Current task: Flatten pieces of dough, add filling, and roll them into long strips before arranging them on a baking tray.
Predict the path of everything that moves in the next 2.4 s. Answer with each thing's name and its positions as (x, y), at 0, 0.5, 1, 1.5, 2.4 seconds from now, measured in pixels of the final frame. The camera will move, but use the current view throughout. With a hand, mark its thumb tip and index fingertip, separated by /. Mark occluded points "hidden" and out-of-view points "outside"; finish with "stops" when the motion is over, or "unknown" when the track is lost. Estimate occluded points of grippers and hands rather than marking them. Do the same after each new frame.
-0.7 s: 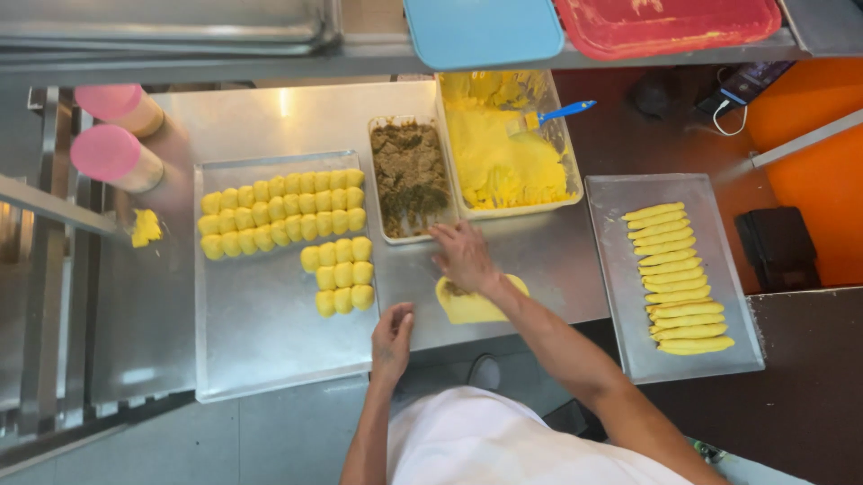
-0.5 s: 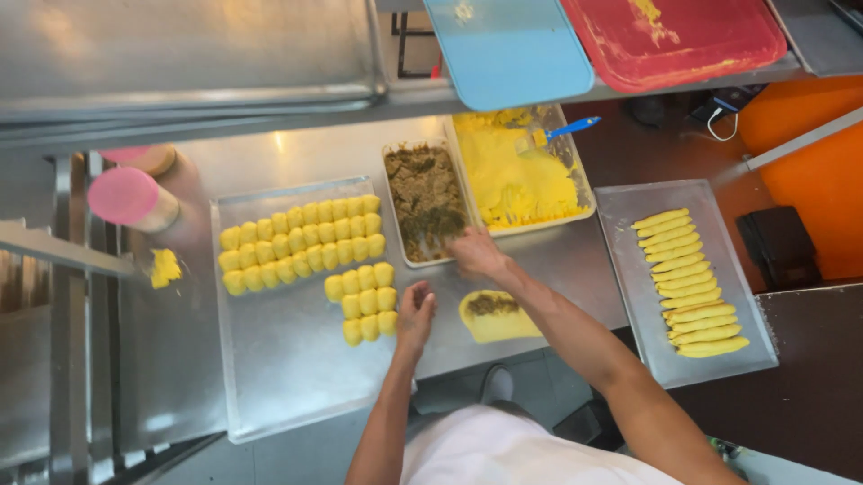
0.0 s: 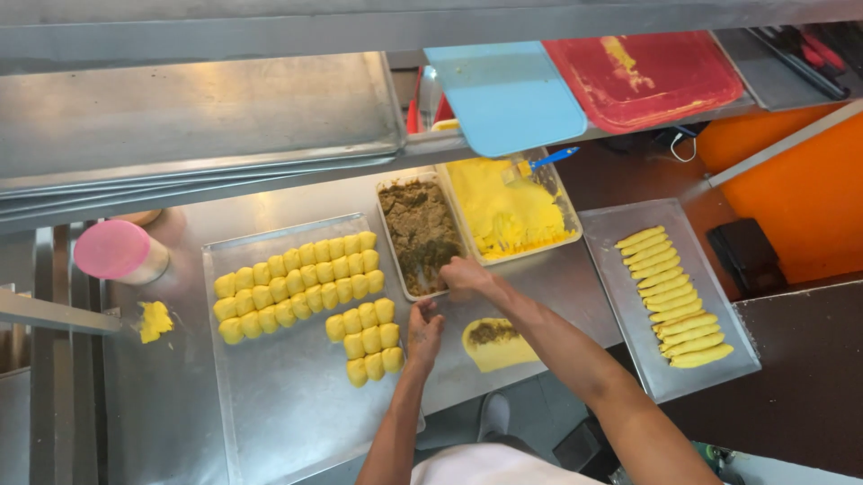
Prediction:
portion of brown filling: (446, 279) (488, 304) (532, 330) stops
left hand: (440, 316)/(431, 301) (427, 424)/(410, 406) (482, 459)/(461, 441) (435, 412)/(425, 392) (420, 384)/(418, 363)
right hand: (450, 295)/(440, 289) (566, 318)/(549, 298) (527, 371)/(526, 328) (527, 363)/(534, 325) (514, 360)/(524, 328)

